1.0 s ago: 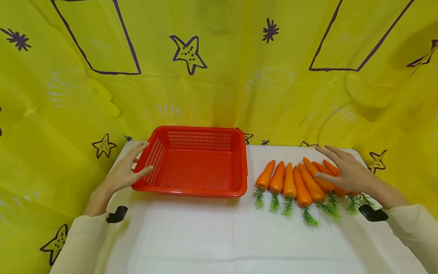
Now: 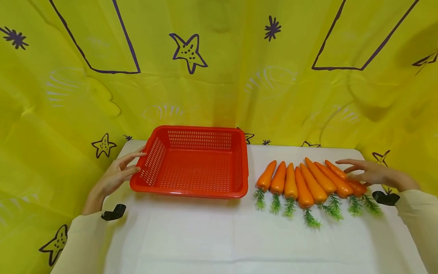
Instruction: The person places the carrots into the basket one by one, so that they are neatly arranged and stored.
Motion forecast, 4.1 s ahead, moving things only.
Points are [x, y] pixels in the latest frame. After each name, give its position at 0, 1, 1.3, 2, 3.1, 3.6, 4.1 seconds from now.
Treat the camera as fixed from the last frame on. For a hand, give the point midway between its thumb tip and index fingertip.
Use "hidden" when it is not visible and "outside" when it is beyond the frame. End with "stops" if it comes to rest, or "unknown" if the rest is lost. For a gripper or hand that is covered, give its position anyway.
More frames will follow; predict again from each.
orange carrot with green leaves: [348, 180] [350, 174] [351, 172] [333, 148] [220, 139] [184, 153] [172, 163]

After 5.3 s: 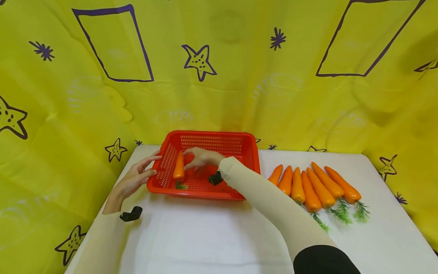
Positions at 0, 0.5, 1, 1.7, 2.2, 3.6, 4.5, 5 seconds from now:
orange carrot with green leaves: [344, 185] [344, 185] [344, 185] [344, 185] [344, 185] [342, 184] [351, 170] [346, 152]
right hand: [186, 163] [208, 158] [262, 152] [329, 159] [340, 166] [340, 182] [350, 165] [348, 148]

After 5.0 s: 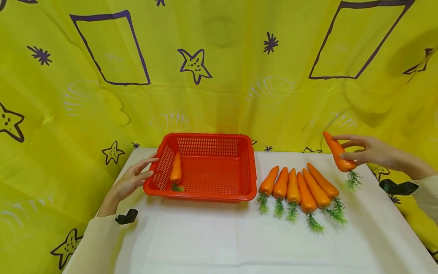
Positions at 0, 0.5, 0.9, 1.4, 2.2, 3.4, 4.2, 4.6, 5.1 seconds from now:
orange carrot with green leaves: [339, 152] [307, 146] [269, 141] [231, 148] [198, 162] [187, 170] stops
right hand: [341, 148] [308, 140] [269, 137] [230, 144] [196, 158] [185, 166] [197, 165] [214, 158] [257, 150]

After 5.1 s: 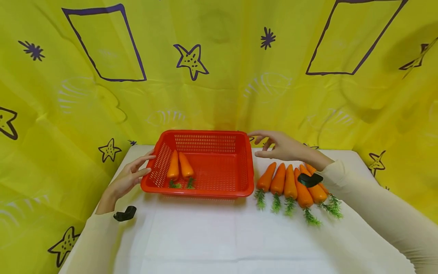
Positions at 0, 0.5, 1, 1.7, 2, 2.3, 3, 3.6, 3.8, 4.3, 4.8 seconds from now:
orange carrot with green leaves: [319, 176] [319, 176] [319, 176] [319, 176] [319, 176] [319, 176] [319, 176] [320, 177] [321, 178] [325, 165] [323, 157]
right hand: [255, 146] [290, 151] [302, 153] [314, 158] [319, 166] [319, 172] [319, 174] [317, 175] [318, 175] [321, 162] [319, 153]

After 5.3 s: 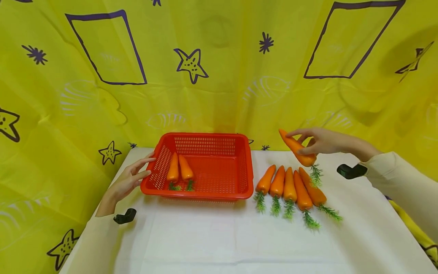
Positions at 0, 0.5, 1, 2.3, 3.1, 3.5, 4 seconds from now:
orange carrot with green leaves: [298, 148] [262, 144] [228, 146] [200, 166] [196, 169] stops
right hand: [296, 145] [259, 140] [226, 143] [197, 163] [193, 164] [193, 164] [197, 165]

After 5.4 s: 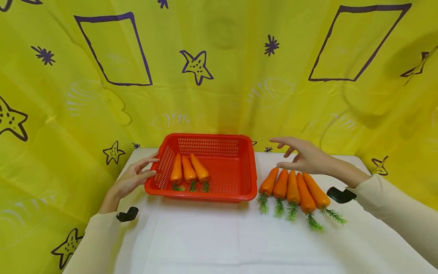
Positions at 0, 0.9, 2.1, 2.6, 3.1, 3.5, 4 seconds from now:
orange carrot with green leaves: [316, 191] [316, 191] [316, 191] [315, 189] [316, 190] [319, 187] [325, 171]
right hand: [278, 154] [323, 165] [315, 183] [313, 183] [314, 184] [317, 181] [323, 166]

